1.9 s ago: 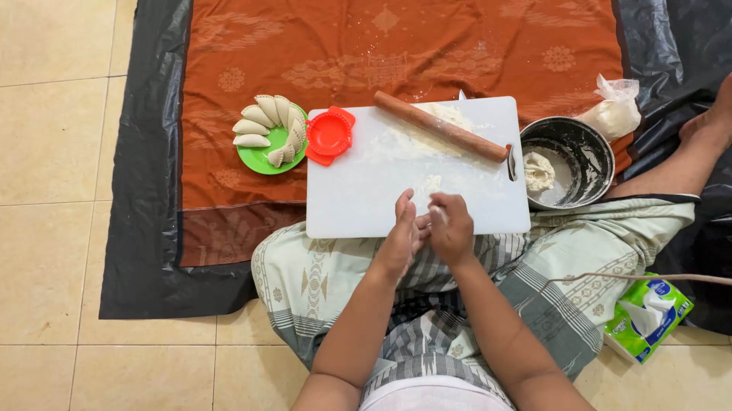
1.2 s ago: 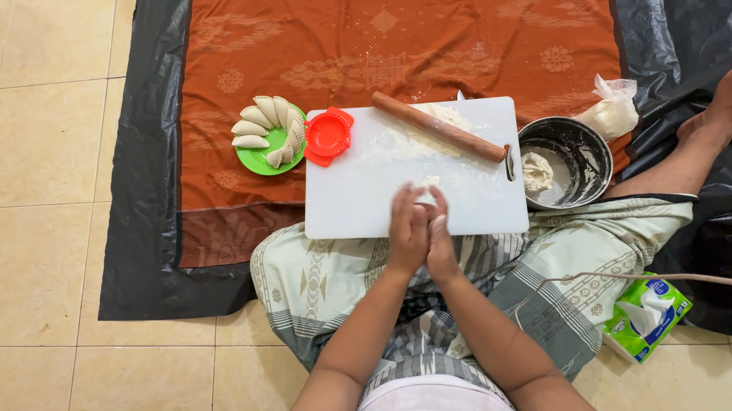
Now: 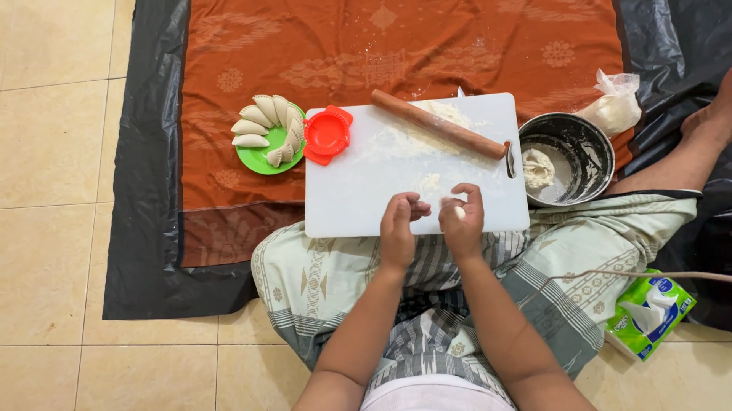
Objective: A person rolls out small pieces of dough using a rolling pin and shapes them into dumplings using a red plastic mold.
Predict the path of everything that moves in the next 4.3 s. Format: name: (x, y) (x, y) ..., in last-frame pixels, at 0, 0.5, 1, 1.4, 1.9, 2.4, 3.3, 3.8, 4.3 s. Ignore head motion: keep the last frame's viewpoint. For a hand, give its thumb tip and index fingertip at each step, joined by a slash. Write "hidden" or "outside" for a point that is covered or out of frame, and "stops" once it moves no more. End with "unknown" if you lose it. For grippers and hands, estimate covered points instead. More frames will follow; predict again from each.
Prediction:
small piece of white dough: (459, 212) (383, 217) (425, 217) (459, 217) (447, 218) (434, 219) (422, 221) (415, 222) hidden
left hand: (400, 198)/(420, 197) (355, 197)/(390, 210) (427, 208)/(429, 192) (419, 210)/(423, 195) (400, 186)/(408, 192) (431, 193)/(424, 194) (406, 200)/(407, 188) (404, 191)/(421, 191) (412, 213)/(434, 197)
right hand: (448, 200)/(453, 194) (421, 231)/(409, 213) (442, 202)/(433, 204) (434, 207)/(458, 208) (455, 213)/(427, 187) (438, 220)/(422, 212) (445, 226)/(426, 188) (424, 234)/(408, 201) (437, 206)/(434, 203)

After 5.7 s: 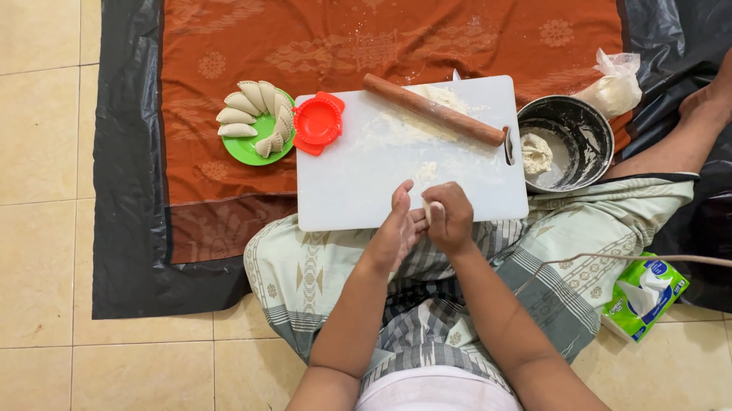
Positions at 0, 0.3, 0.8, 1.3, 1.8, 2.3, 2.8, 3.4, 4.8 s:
small piece of white dough: (427, 211) (447, 211) (399, 196) hidden hidden hidden hidden hidden hidden
left hand: (400, 191)/(410, 178) (418, 203)/(420, 194) (387, 180)/(397, 174) (396, 186)/(410, 189) (338, 184)/(365, 182) (328, 179)/(344, 178) (329, 181)/(344, 179) stops
right hand: (435, 205)/(422, 200) (423, 205)/(441, 195) (445, 214)/(428, 179) (411, 224)/(400, 201) (398, 157)/(405, 165) (387, 198)/(386, 175) (392, 139)/(387, 115) (402, 173)/(394, 161) (421, 146)/(411, 142)

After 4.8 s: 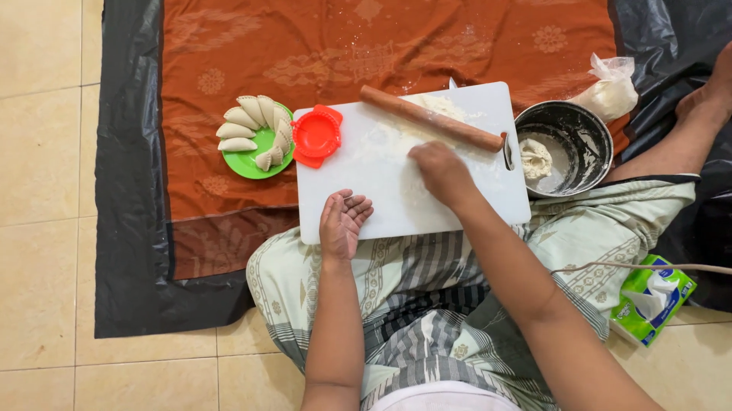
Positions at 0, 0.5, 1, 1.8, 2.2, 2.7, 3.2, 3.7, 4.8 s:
small piece of white dough: hidden hidden hidden (401, 178) (407, 157) stops
wooden rolling pin: (432, 118) (432, 118) (432, 118) (432, 118) (431, 120) (415, 186) (410, 189) (409, 157) (408, 150)
left hand: (335, 197)/(347, 193) (336, 197)/(347, 193) (335, 197)/(347, 193) (336, 197)/(348, 193) (339, 196)/(350, 192) (382, 166)/(360, 150) (382, 168)/(358, 146) (367, 148)/(365, 113) (383, 116)/(360, 92)
right hand: (422, 160)/(411, 155) (406, 186)/(392, 186) (384, 143)/(378, 138) (408, 179)/(406, 167) (461, 145)/(464, 127) (446, 192)/(439, 173) (438, 201)/(433, 178) (424, 157)/(430, 140) (424, 113)/(440, 98)

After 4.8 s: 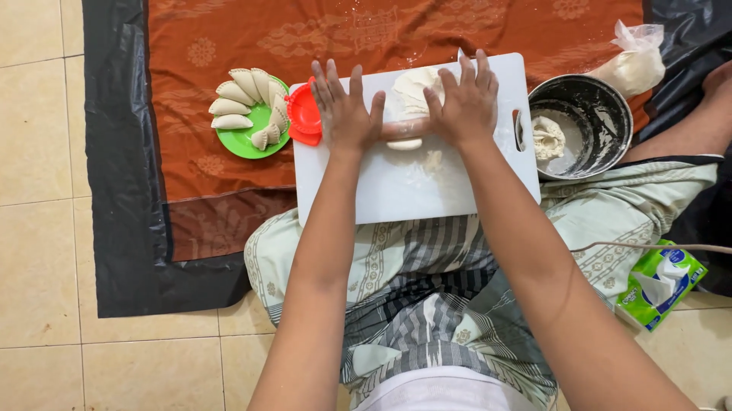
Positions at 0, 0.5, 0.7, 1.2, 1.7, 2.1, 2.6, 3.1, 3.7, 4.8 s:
small piece of white dough: (404, 140) (404, 140) (404, 140) (404, 140) (404, 140) (404, 140) (404, 147) (410, 141) (408, 145) (402, 157)
wooden rolling pin: (408, 129) (410, 154) (412, 131) (413, 147) (412, 126) (416, 150) (435, 108) (459, 113) (453, 97) (413, 167)
left hand: (381, 92)/(356, 66) (388, 137)/(367, 115) (393, 102)/(367, 80) (395, 134)/(365, 111) (401, 95)/(372, 71) (402, 145)/(381, 122) (425, 169)/(412, 147) (408, 162)/(408, 149) (410, 171)/(409, 150) (400, 147)/(372, 119)
right hand: (426, 89)/(444, 72) (436, 141)/(450, 119) (440, 87)/(456, 66) (434, 135)/(446, 111) (438, 82)/(458, 54) (439, 145)/(443, 124) (460, 137)/(474, 117) (480, 154)/(492, 133) (472, 140)/(486, 119) (433, 154)/(442, 127)

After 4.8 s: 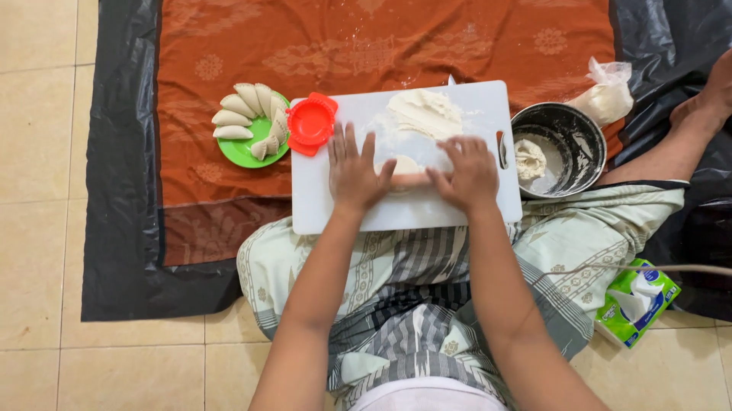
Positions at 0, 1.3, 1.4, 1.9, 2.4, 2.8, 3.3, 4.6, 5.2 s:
wooden rolling pin: (409, 180) (403, 169) (401, 179) (405, 155) (405, 173) (407, 150) (411, 172) (441, 131) (449, 126)
left hand: (398, 160)/(372, 134) (389, 145)/(360, 124) (388, 168)/(355, 145) (380, 116)/(351, 94) (386, 164)/(356, 139) (383, 123)/(350, 93) (393, 168)/(361, 139) (409, 200)/(406, 173) (384, 151)/(389, 149)
right hand: (428, 169)/(438, 144) (421, 145)/(445, 127) (419, 167)/(442, 146) (428, 102)/(445, 93) (423, 153)/(441, 132) (436, 100)/(448, 88) (435, 158)/(448, 141) (461, 160)/(477, 146) (468, 159)/(486, 145)

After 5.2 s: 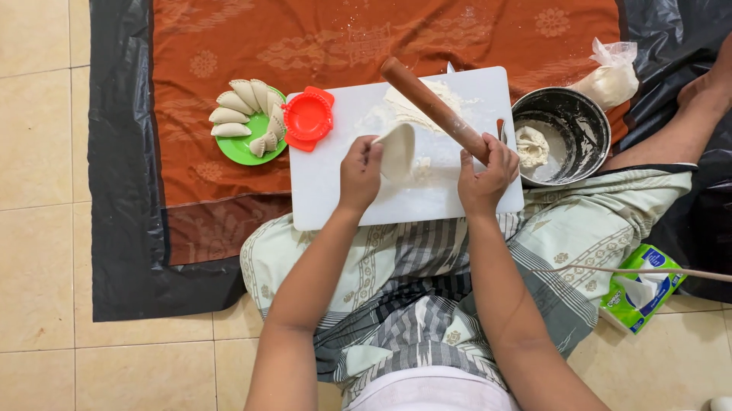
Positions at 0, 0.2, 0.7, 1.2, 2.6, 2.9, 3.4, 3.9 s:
small piece of white dough: (396, 152) (385, 170) (387, 160) (387, 160) (387, 160) (387, 160) (388, 158) (392, 165)
wooden rolling pin: (443, 115) (435, 123) (402, 172) (399, 161) (394, 147) (397, 175) (453, 98) (469, 91)
left hand: (377, 144)/(382, 142) (359, 173)/(348, 162) (381, 158)/(357, 132) (378, 141)/(354, 116) (374, 118)/(349, 97) (384, 179)/(362, 153) (393, 169)/(371, 136) (384, 153)/(377, 150)
right hand: (464, 148)/(481, 134) (456, 152)/(472, 138) (417, 176)/(428, 149) (423, 139)/(432, 115) (411, 116)/(423, 92) (423, 186)/(428, 162) (474, 140)/(488, 119) (492, 130)/(505, 107)

